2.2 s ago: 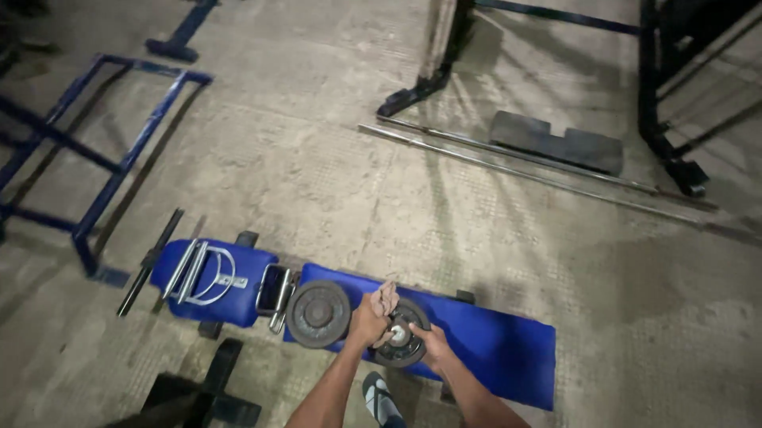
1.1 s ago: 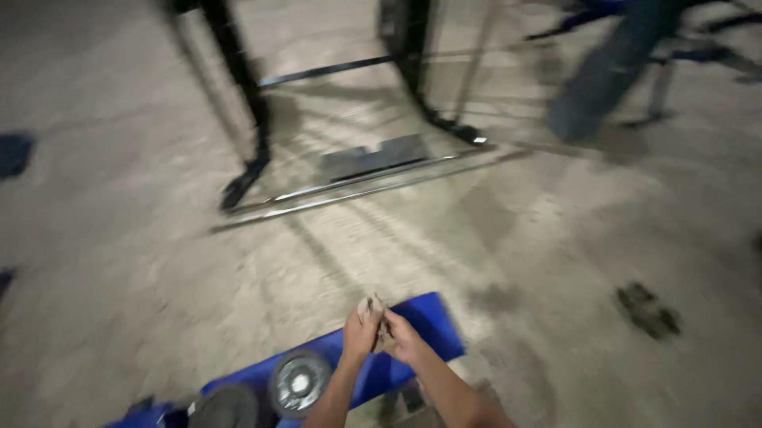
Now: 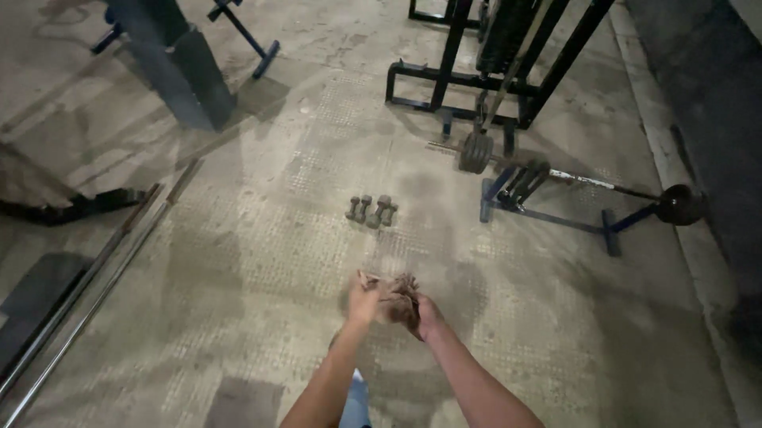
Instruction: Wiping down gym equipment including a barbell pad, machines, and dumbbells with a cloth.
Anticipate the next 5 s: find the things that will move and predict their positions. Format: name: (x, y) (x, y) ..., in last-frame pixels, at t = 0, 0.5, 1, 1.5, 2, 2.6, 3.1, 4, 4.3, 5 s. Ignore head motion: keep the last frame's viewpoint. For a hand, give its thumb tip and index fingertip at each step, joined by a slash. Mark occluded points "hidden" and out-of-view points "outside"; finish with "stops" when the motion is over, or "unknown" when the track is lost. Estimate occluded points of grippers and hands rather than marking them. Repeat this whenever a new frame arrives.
pinkish-beige cloth: (395, 297) (376, 197) (381, 184) (364, 203) (346, 208) (358, 208) (363, 199) (331, 200) (335, 198) (342, 197)
small dark hex dumbbell: (363, 209) (363, 209) (363, 209) (363, 209) (363, 209) (366, 205) (357, 184) (337, 201) (341, 204) (348, 207)
left hand: (380, 278)/(369, 264) (376, 188)/(366, 194) (382, 179)/(380, 187) (357, 205)/(359, 202) (344, 209)/(345, 210) (358, 208)/(360, 207) (358, 179)/(358, 184) (336, 184)/(335, 187) (341, 187)/(344, 185) (348, 190)/(349, 185)
right hand: (409, 285)/(396, 286) (395, 190)/(388, 198) (388, 172)/(380, 178) (377, 196)/(371, 200) (369, 214)/(378, 220) (364, 207)/(366, 208) (360, 184)/(363, 186) (337, 206)/(331, 211) (344, 210)/(336, 210) (350, 212)/(343, 216)

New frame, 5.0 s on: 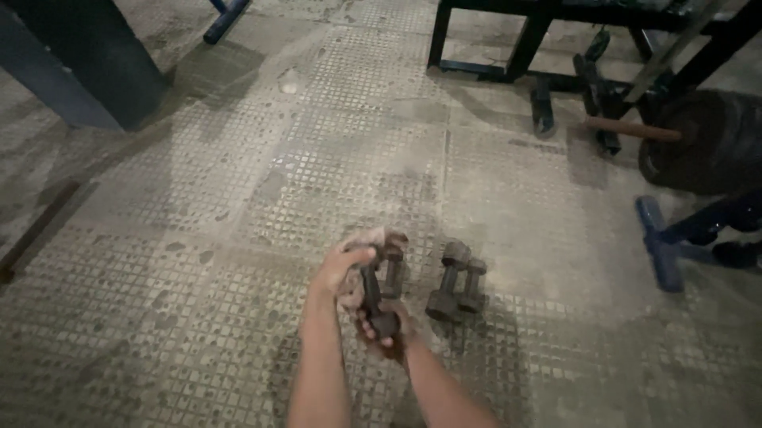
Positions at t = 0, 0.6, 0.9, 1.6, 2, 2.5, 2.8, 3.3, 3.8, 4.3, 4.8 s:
pinkish-beige cloth: (357, 267) (375, 289) (385, 268) (394, 240) (372, 286) (385, 286) (380, 308) (395, 310) (400, 291) (400, 304) (394, 298)
small dark hex dumbbell: (373, 291) (387, 282) (391, 249) (399, 236) (380, 265) (392, 254) (401, 262) (405, 269) (402, 253) (406, 265) (403, 257)
left hand: (371, 251)/(372, 235) (384, 262)/(378, 271) (396, 233)/(394, 231) (397, 237)/(398, 233) (367, 272)/(375, 250) (388, 278)/(387, 253) (390, 288)/(393, 279) (413, 295)/(409, 280) (405, 271)/(389, 266) (407, 284)/(408, 276) (391, 275)/(399, 287)
right hand: (380, 301)/(363, 312) (412, 300)/(376, 297) (406, 253)/(375, 262) (379, 222)/(390, 218) (365, 256)/(366, 242) (380, 239)/(393, 227) (387, 253)/(402, 251) (389, 260)/(410, 259) (386, 245)/(404, 247) (391, 259)/(410, 254) (390, 247)/(404, 248)

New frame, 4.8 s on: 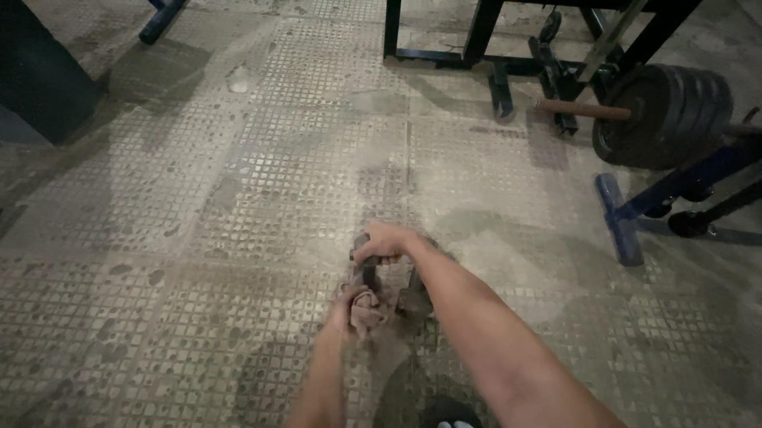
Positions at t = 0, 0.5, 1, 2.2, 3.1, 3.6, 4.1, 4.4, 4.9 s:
pinkish-beige cloth: (367, 311) (343, 328) (364, 314) (346, 332) (338, 288) (369, 273) (362, 285) (338, 290) (220, 233)
small dark hex dumbbell: (368, 273) (358, 279) (368, 298) (361, 312) (326, 250) (348, 260) (348, 263) (331, 268) (258, 195)
left hand: (362, 286)/(371, 299) (342, 281)/(356, 285) (382, 278)/(376, 261) (365, 290)/(370, 280) (317, 249)/(326, 247) (329, 254)/(341, 242) (310, 267)/(324, 257) (316, 253)/(328, 263) (241, 156)/(199, 180)
right hand: (355, 260)/(371, 259) (347, 249)/(369, 252) (342, 265)/(365, 264) (338, 288)/(365, 277) (325, 269)/(328, 256) (332, 247)/(336, 252) (330, 251)/(341, 263) (324, 252)/(327, 263) (270, 250)/(255, 246)

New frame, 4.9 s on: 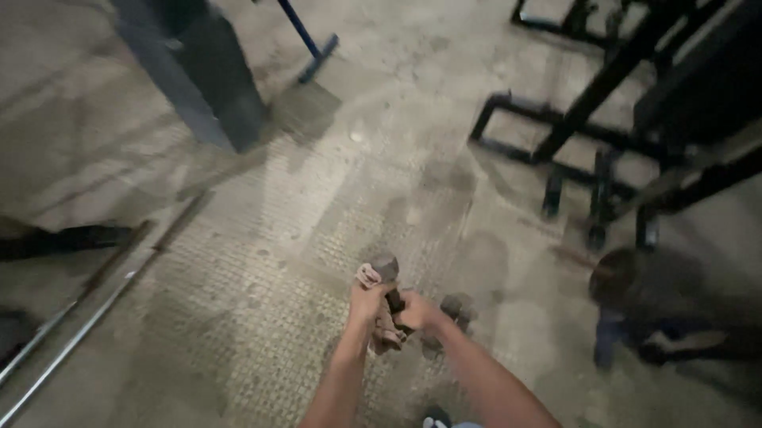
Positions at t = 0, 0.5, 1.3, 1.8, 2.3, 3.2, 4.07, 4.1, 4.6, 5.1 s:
pinkish-beige cloth: (379, 311) (344, 410) hidden hidden outside outside outside outside outside (446, 315)
small dark hex dumbbell: (393, 295) (344, 342) outside outside outside outside hidden hidden hidden hidden
left hand: (393, 280)/(375, 286) (330, 326)/(310, 339) unknown
right hand: (391, 318)/(383, 311) (358, 367)/(368, 366) outside outside outside outside outside outside outside (463, 326)/(459, 331)

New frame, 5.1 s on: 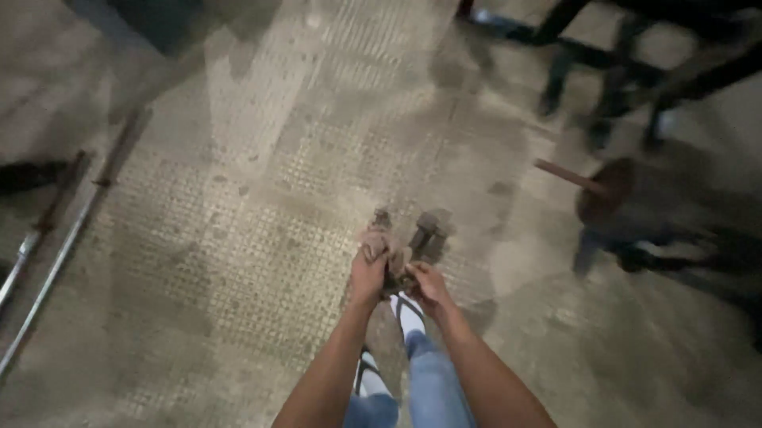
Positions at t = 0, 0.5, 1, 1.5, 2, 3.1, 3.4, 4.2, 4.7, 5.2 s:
pinkish-beige cloth: (388, 256) (375, 222) (383, 230) (383, 227) (377, 226) (387, 246) (377, 236) (382, 235) (384, 231) (365, 232)
smaller slim dark dumbbell: (380, 222) (380, 222) (381, 235) (384, 233) (378, 234) (389, 245) (375, 234) (396, 233) (400, 232) (382, 240)
left hand: (386, 259)/(381, 251) (384, 227)/(376, 223) (386, 220)/(381, 213) (385, 217)/(384, 211) (377, 217)/(376, 208) (396, 240)/(395, 231) (376, 221)/(379, 215) (380, 234)/(386, 231) (381, 232)/(386, 237) (355, 208)/(360, 207)
right hand: (410, 264)/(405, 269) (398, 236)/(396, 242) (393, 229)/(387, 227) (385, 237)/(382, 226) (385, 242)/(374, 246) (402, 251)/(388, 247) (385, 230)/(366, 234) (404, 219)/(393, 217) (409, 215)/(399, 218) (381, 230)/(374, 234)

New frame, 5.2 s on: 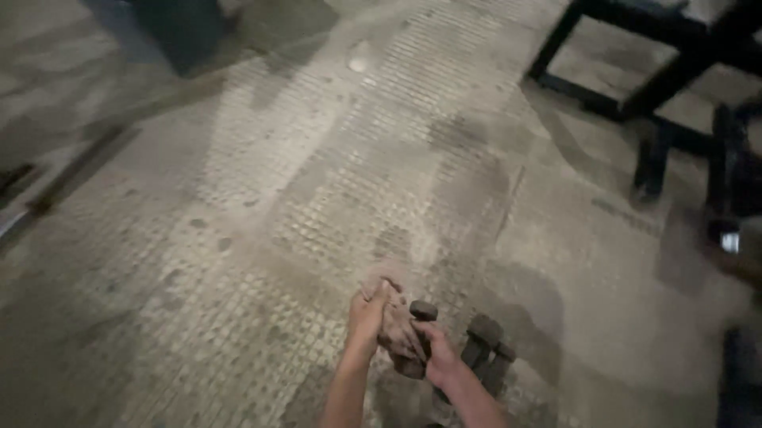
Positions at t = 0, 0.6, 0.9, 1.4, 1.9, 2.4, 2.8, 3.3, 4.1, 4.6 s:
pinkish-beige cloth: (396, 323) (290, 191) hidden hidden hidden hidden hidden hidden hidden hidden
smaller slim dark dumbbell: (418, 339) (337, 310) hidden hidden hidden hidden hidden hidden hidden hidden
left hand: (387, 282)/(393, 282) (366, 179)/(303, 185) unknown
right hand: (416, 321)/(406, 327) (346, 293)/(322, 288) unknown

